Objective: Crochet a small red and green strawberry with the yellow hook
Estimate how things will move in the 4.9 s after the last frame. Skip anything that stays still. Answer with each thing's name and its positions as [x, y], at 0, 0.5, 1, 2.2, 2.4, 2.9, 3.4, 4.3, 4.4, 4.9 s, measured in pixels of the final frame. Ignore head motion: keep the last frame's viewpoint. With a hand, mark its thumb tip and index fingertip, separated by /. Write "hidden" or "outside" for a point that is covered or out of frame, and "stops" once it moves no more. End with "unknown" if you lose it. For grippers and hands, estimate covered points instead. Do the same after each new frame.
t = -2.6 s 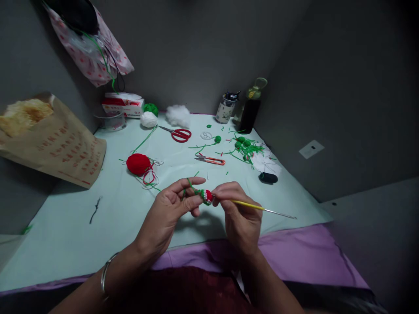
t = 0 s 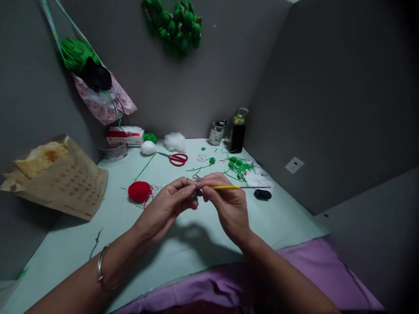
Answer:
yellow crochet hook: [224, 188] [196, 187] [195, 193] [202, 229] [199, 206] [212, 189] [211, 190] [209, 193] [208, 194] [208, 200]
small red and green crochet strawberry: [196, 192] [179, 193] [178, 197] [183, 215] [178, 205] [177, 187] [185, 190] [189, 191] [188, 192] [188, 203]
red thread snips: hidden [200, 179] [199, 175] [190, 197] [192, 186] [194, 176] stops
green yarn strand: [188, 181] [174, 182] [174, 183] [182, 186] [145, 168] stops
left hand: [198, 185]/[199, 188] [179, 185]/[182, 179] [181, 192]/[185, 174] [186, 211]/[196, 183] [182, 198]/[189, 176] [186, 190]/[186, 179] [186, 187]/[193, 184] [184, 184]/[187, 194] [186, 185]/[189, 192] [191, 199]/[188, 202]
right hand: [202, 188]/[196, 187] [205, 183]/[202, 181] [203, 174]/[199, 184] [192, 194]/[192, 205] [195, 189]/[194, 190] [194, 189]/[187, 186] [195, 189]/[187, 184] [191, 193]/[192, 188] [190, 196]/[192, 190] [189, 206]/[194, 199]

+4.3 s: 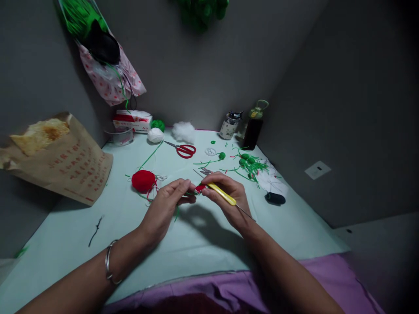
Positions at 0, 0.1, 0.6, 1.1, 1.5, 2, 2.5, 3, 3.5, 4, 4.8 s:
yellow crochet hook: [223, 194] [221, 195] [221, 202] [228, 193] [225, 197] [221, 201] [230, 196] [240, 227] [234, 224] [232, 232] [225, 254]
small red and green crochet strawberry: [199, 188] [198, 190] [197, 202] [202, 196] [199, 207] [194, 214] [205, 205] [204, 224] [203, 214] [200, 216] [196, 218]
green yarn strand: [151, 156] [151, 156] [151, 156] [151, 156] [151, 156] [178, 207] [174, 181] [183, 195] [190, 193] [190, 199] [189, 196]
left hand: [194, 180]/[196, 192] [196, 182]/[198, 190] [201, 198]/[196, 202] [194, 189]/[190, 191] [193, 185]/[191, 190] [189, 187]/[182, 203] [159, 173]/[164, 169] [159, 177]/[187, 211] [201, 213]/[196, 187] [196, 218]/[202, 195] [197, 211]/[197, 192]
right hand: [201, 191]/[202, 186] [200, 195]/[202, 188] [198, 207]/[203, 199] [203, 202]/[211, 195] [201, 209]/[209, 202] [197, 217]/[204, 209] [208, 207]/[216, 200] [206, 226]/[216, 223] [204, 219]/[211, 214] [204, 212]/[203, 218] [204, 223]/[195, 219]

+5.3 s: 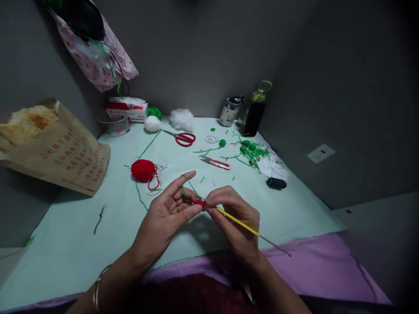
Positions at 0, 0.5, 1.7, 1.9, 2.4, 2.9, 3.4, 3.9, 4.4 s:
yellow crochet hook: [238, 222] [246, 219] [248, 267] [252, 263] [254, 230] [227, 265] [231, 245] [240, 239] [246, 219]
small red and green crochet strawberry: [200, 204] [201, 205] [196, 201] [197, 201] [195, 203] [198, 205] [198, 203] [202, 212] [207, 210]
green yarn strand: [187, 181] [186, 183] [172, 190] [173, 194] [177, 187] [182, 183] [178, 183] [188, 190] [186, 187]
left hand: [203, 203]/[195, 172] [202, 204]/[193, 174] [189, 206]/[178, 175] [189, 207]/[183, 177] [192, 206]/[184, 175] [200, 204]/[190, 172] [199, 203]/[186, 171] [205, 209]/[201, 180] [189, 189]/[191, 177]
right hand: [206, 207]/[205, 207] [217, 209]/[208, 206] [219, 234]/[204, 224] [219, 232]/[204, 223] [220, 217]/[207, 216] [208, 223]/[195, 218] [212, 220]/[202, 212] [213, 226]/[205, 213] [214, 211]/[209, 209]

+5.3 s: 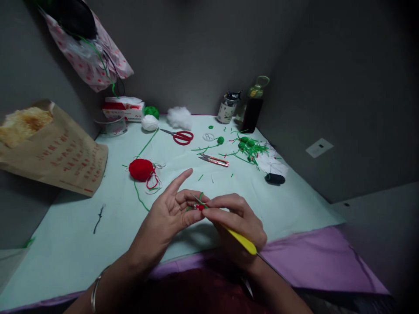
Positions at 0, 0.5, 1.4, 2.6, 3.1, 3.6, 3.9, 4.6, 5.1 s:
yellow crochet hook: [241, 240] [245, 233] [256, 235] [245, 200] [233, 189] [227, 188] stops
small red and green crochet strawberry: [200, 207] [199, 209] [191, 206] [201, 211] [203, 220] [211, 232] [212, 233] [209, 235] [210, 237]
green yarn strand: [195, 198] [194, 200] [194, 193] [144, 203] stops
left hand: [205, 208]/[191, 169] [206, 213]/[206, 183] [199, 206]/[190, 171] [203, 208]/[203, 201] [205, 209]/[207, 214] [211, 226]/[208, 226] [211, 228]/[208, 229] [212, 225]/[210, 226] [209, 233]/[204, 232]
right hand: [210, 217]/[203, 212] [211, 218]/[204, 213] [217, 220]/[211, 215] [223, 201]/[220, 200] [221, 194]/[216, 199] [219, 195]/[215, 207] [219, 195]/[217, 203] [219, 198]/[219, 204] [217, 200]/[217, 207]

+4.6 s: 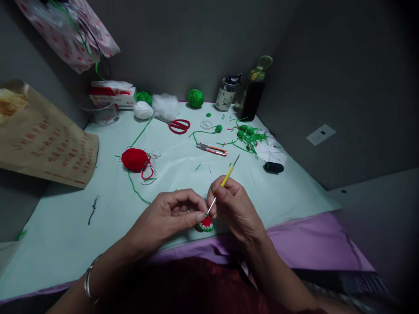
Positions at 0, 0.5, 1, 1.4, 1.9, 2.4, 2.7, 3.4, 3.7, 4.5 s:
yellow crochet hook: [226, 178] [224, 178] [225, 177] [224, 177] [225, 177] [233, 174] [243, 177] [243, 203] [237, 195] [235, 214]
small red and green crochet strawberry: [206, 224] [206, 227] [206, 224] [206, 226] [204, 225] [204, 215] [205, 208] [196, 198] stops
green yarn strand: [136, 192] [137, 193] [137, 193] [138, 193] [138, 193] [138, 192] [138, 193] [135, 192] [133, 192] [190, 181]
left hand: [209, 215]/[206, 216] [205, 222]/[200, 222] [206, 219]/[201, 218] [206, 219]/[202, 220] [201, 220]/[200, 220] [198, 211]/[199, 212] [196, 207]/[200, 208] [196, 195]/[187, 189] [197, 192]/[185, 190] [200, 189]/[204, 176]
right hand: [216, 187]/[216, 193] [213, 189]/[214, 196] [214, 186]/[215, 194] [214, 187]/[215, 195] [213, 187]/[214, 194] [217, 182]/[218, 189] [222, 180]/[222, 186] [212, 194]/[209, 190] [208, 191]/[203, 189] [205, 199]/[199, 194]

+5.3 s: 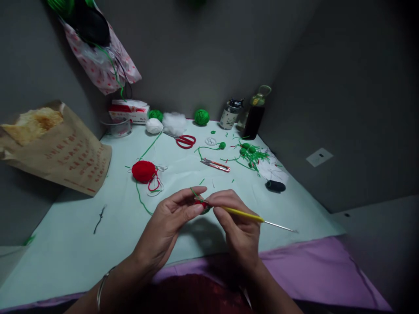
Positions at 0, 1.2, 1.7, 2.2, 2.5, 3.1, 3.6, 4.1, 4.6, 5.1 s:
yellow crochet hook: [244, 215] [246, 228] [244, 210] [238, 232] [247, 225] [242, 214] [237, 237] [225, 248] [247, 224] [247, 223]
small red and green crochet strawberry: [202, 207] [196, 207] [200, 209] [199, 211] [194, 209] [201, 211] [201, 213] [197, 209] [200, 217] [208, 216]
green yarn strand: [193, 192] [189, 191] [190, 190] [193, 194] [192, 192] [194, 195] [196, 197] [195, 194] [195, 196] [197, 202]
left hand: [205, 204]/[204, 189] [200, 198]/[200, 186] [203, 201]/[201, 184] [204, 205]/[205, 187] [199, 204]/[202, 186] [207, 212]/[204, 189] [203, 203]/[205, 190] [204, 205]/[202, 187] [203, 206]/[206, 193] [210, 215]/[206, 189]
right hand: [214, 208]/[208, 205] [216, 214]/[204, 211] [219, 206]/[211, 205] [209, 214]/[201, 207] [217, 213]/[208, 209] [215, 208]/[208, 208] [211, 216]/[202, 207] [207, 217]/[200, 208] [218, 212]/[211, 208] [216, 212]/[210, 209]

